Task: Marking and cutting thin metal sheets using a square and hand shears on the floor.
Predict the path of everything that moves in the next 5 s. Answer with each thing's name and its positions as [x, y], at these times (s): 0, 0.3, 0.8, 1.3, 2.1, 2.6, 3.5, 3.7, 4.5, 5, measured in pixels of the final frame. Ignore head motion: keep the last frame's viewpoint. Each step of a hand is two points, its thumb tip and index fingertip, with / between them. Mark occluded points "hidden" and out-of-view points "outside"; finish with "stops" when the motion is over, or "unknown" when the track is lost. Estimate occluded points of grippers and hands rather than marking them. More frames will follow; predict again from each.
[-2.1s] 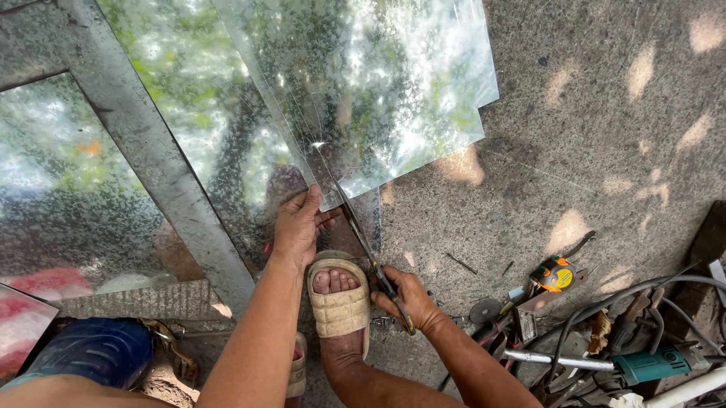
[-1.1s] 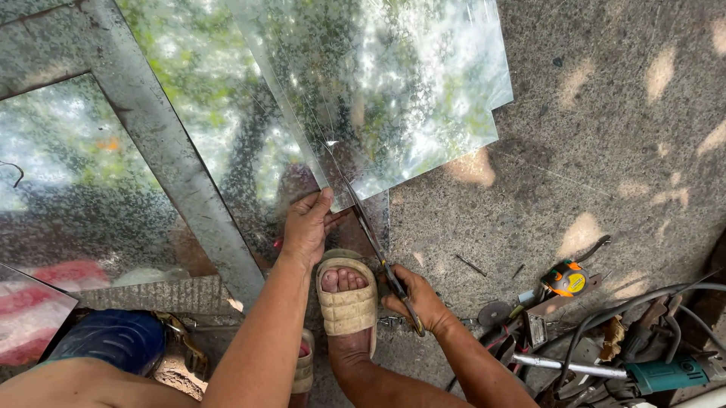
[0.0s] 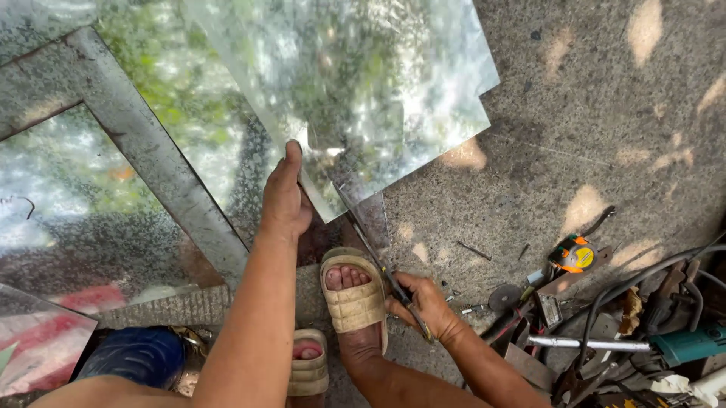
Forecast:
hand shears: [380, 267] [379, 271] [413, 291] [400, 275] [398, 275] [399, 274] [400, 273] [401, 276] [396, 265] [387, 255]
notched rectangular metal sheet: [346, 74] [276, 71] [237, 110] [248, 120] [240, 120] [240, 118] [241, 121] [240, 121] [241, 132] [337, 99]
left hand: [289, 150]/[310, 145] [248, 174]/[275, 188] [344, 199]/[355, 202] [350, 195]/[370, 203] [346, 189]/[366, 207] [349, 190]/[367, 209] [348, 193]/[365, 208] [350, 193]/[370, 209] [350, 195]/[370, 210] [513, 225]/[515, 231]
right hand: [390, 306]/[393, 302] [393, 312]/[390, 297] [409, 336]/[411, 310] [390, 312]/[389, 288] [384, 306]/[389, 289] [384, 306]/[389, 290] [393, 303]/[396, 290] [393, 306]/[396, 289] [390, 299]/[394, 292] [401, 328]/[400, 320]

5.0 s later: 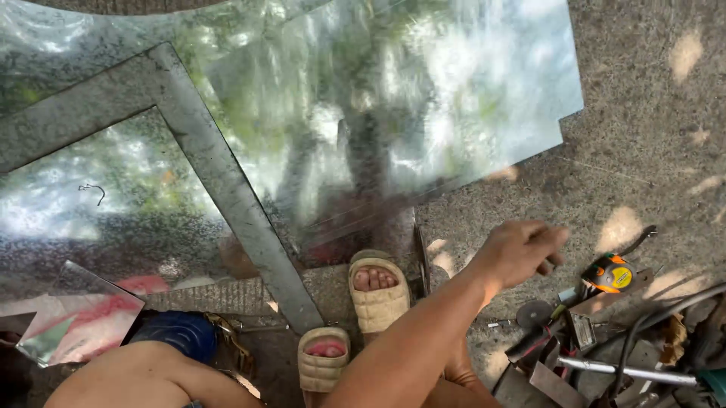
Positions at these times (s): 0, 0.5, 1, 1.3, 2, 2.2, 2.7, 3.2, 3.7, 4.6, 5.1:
hand shears: [423, 263] [426, 303] [436, 305] [417, 286] [411, 267] [412, 267] [410, 269] [411, 271] [412, 270] [413, 282] [444, 311]
notched rectangular metal sheet: [391, 102] [418, 102] [472, 83] [478, 90] [487, 94] [490, 95] [490, 90] [487, 91] [486, 85] [476, 87] [370, 80]
left hand: [562, 238]/[564, 246] [333, 236]/[335, 252] [376, 186]/[380, 187] [365, 179]/[371, 178] [357, 185]/[365, 192] [357, 183]/[365, 191] [358, 189]/[365, 189] [359, 187]/[366, 188] [359, 186]/[366, 188] [364, 142]/[370, 145] [394, 201]/[401, 208]
right hand: [431, 338]/[430, 330] [422, 340]/[427, 331] [433, 344]/[438, 336] [415, 329]/[412, 307] [397, 304]/[406, 291] [398, 305]/[404, 289] [405, 302]/[407, 290] [401, 305]/[407, 292] [403, 308]/[406, 294] [407, 321]/[408, 313] [433, 349]/[439, 320]

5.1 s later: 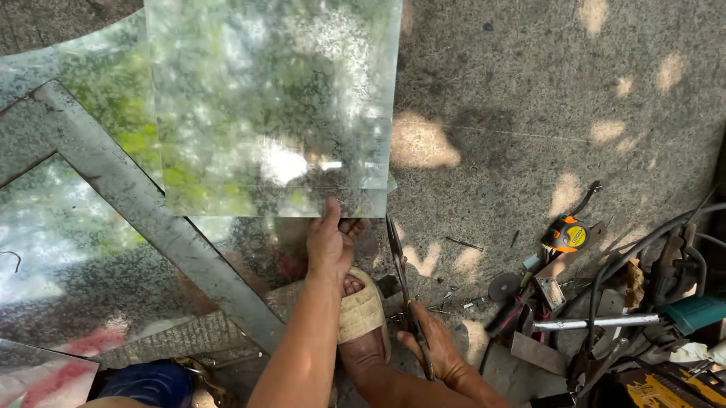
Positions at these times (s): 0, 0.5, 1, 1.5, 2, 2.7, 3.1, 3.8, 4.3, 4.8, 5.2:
hand shears: [406, 297] [396, 270] [396, 271] [397, 269] [391, 265] [403, 293] [406, 295] [412, 291] [417, 297] [391, 279] [394, 283]
notched rectangular metal sheet: [272, 85] [279, 101] [283, 103] [283, 98] [283, 97] [284, 80] [284, 80] [283, 77] [400, 81] [393, 79] [393, 84]
small metal offcut: hidden hidden hidden hidden hidden [390, 153] [364, 160] hidden hidden hidden hidden
left hand: [330, 203]/[340, 207] [354, 195]/[365, 214] [352, 192]/[364, 212] [353, 193]/[363, 210] [352, 192]/[362, 210] [406, 190]/[419, 170] [351, 159]/[355, 152] [187, 211]/[211, 214] [324, 201]/[322, 192] [331, 189]/[337, 194] [326, 190]/[331, 195]
right hand: [403, 337]/[403, 307] [385, 299]/[384, 276] [384, 304]/[385, 281] [386, 300]/[387, 283] [383, 295]/[382, 286] [399, 334]/[406, 322] [401, 333]/[408, 325] [404, 324]/[409, 316] [412, 331]/[416, 331] [389, 321]/[384, 296] [391, 319]/[387, 296]

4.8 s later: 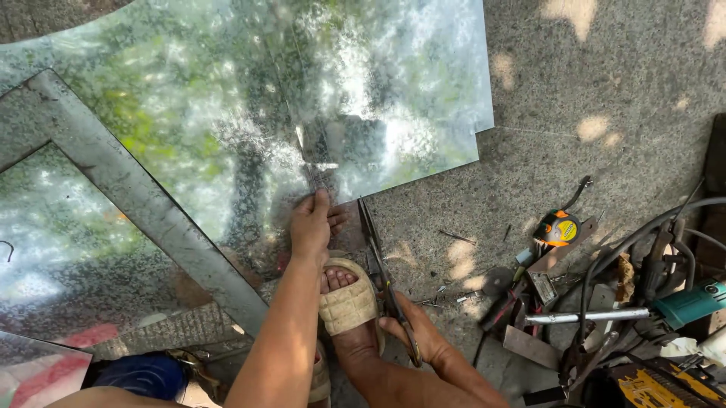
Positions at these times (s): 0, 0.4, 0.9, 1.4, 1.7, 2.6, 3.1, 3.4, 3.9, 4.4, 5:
hand shears: [386, 281] [389, 285] [380, 273] [381, 272] [380, 271] [383, 266] [383, 267] [380, 267] [382, 269] [390, 268] [423, 305]
notched rectangular metal sheet: [380, 79] [380, 85] [388, 94] [392, 92] [391, 92] [391, 94] [390, 96] [390, 95] [396, 95] [397, 92] [287, 88]
left hand: [323, 192]/[330, 196] [317, 193]/[324, 198] [333, 197]/[340, 204] [328, 199]/[337, 209] [328, 198]/[337, 209] [330, 197]/[337, 212] [330, 199]/[337, 212] [333, 200]/[337, 215] [334, 201]/[337, 215] [333, 168]/[322, 174] [368, 203]/[373, 207]
right hand: [383, 323]/[380, 297] [386, 321]/[383, 298] [378, 313]/[373, 288] [376, 307]/[375, 286] [375, 308]/[374, 287] [380, 300]/[381, 286] [382, 310]/[382, 285] [381, 305]/[381, 286] [379, 304]/[381, 291] [392, 303]/[393, 296] [415, 346]/[422, 316]

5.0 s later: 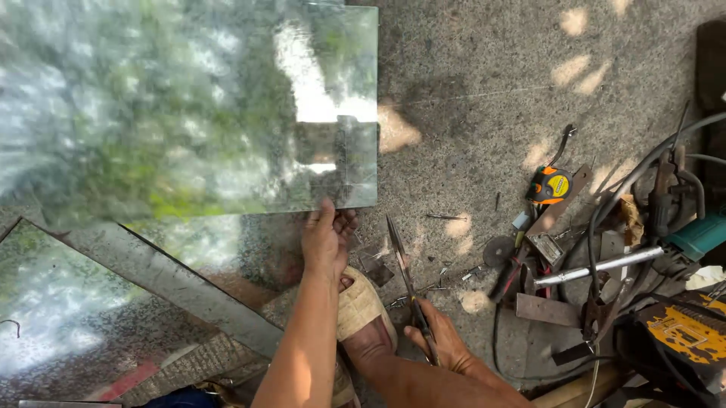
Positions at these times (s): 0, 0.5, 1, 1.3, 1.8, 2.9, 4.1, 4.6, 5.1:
hand shears: [411, 289] [384, 270] [381, 263] [381, 264] [381, 261] [379, 260] [378, 295] stops
notched rectangular metal sheet: [204, 108] [202, 137] [198, 137] [197, 138] [195, 140] [193, 136] [169, 141] [169, 141] [152, 131]
steel framing square: [142, 266] [142, 266] [142, 266] [142, 266] [142, 266] [142, 266] [142, 266] [162, 297] [165, 277]
small metal offcut: hidden hidden hidden hidden hidden [368, 177] [344, 216] [416, 257] [416, 257]
left hand: [326, 203]/[335, 205] [331, 198]/[342, 201] [328, 193]/[341, 203] [327, 193]/[341, 204] [327, 194]/[341, 205] [330, 193]/[343, 198] [331, 241]/[328, 237] [210, 287]/[162, 314] [212, 272]/[173, 297]
right hand: [410, 331]/[412, 300] [381, 306]/[378, 280] [374, 298]/[375, 280] [376, 296]/[376, 278] [380, 295]/[377, 280] [378, 283]/[381, 276] [355, 231]/[341, 222] [362, 161]/[361, 150] [340, 134]/[345, 136]

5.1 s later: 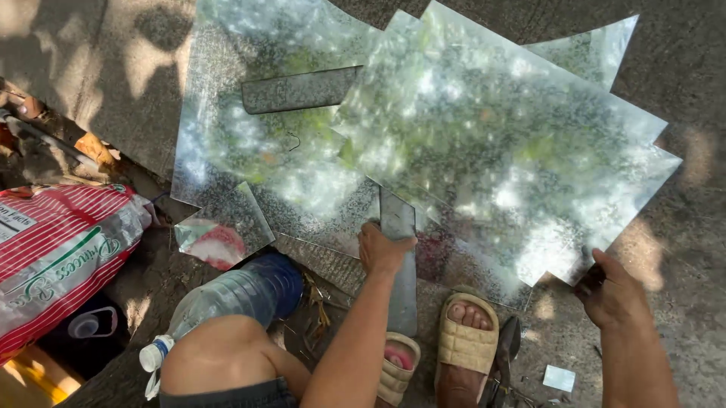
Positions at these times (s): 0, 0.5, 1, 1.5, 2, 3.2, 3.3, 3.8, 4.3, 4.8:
notched rectangular metal sheet: [499, 142] [377, 130] [362, 156] [488, 155] [461, 169] [308, 149] [311, 146] [296, 147] [419, 165] [595, 192]
large metal sheet with curved edge: [323, 153] [514, 122] [463, 119] [596, 189] [641, 165] [592, 176] [598, 176] [577, 160] [614, 149] [660, 124]
steel framing square: [397, 215] [357, 292] [237, 135] [331, 114] [360, 73] [350, 283] [350, 281] [353, 291] stops
left hand: [414, 241]/[373, 228] [335, 207]/[326, 233] [328, 227]/[316, 231] [435, 225]/[428, 242] [398, 210]/[392, 225] [286, 216]/[293, 223] [287, 217]/[290, 226] [270, 209]/[279, 220] unknown
right hand: [600, 253]/[594, 256] [556, 265]/[559, 257] [557, 249]/[559, 246] [696, 314]/[697, 313] [651, 336]/[643, 341] [639, 335]/[632, 343] [639, 336]/[634, 341] [637, 333]/[630, 334] [664, 331]/[646, 335] [661, 338]/[656, 345]

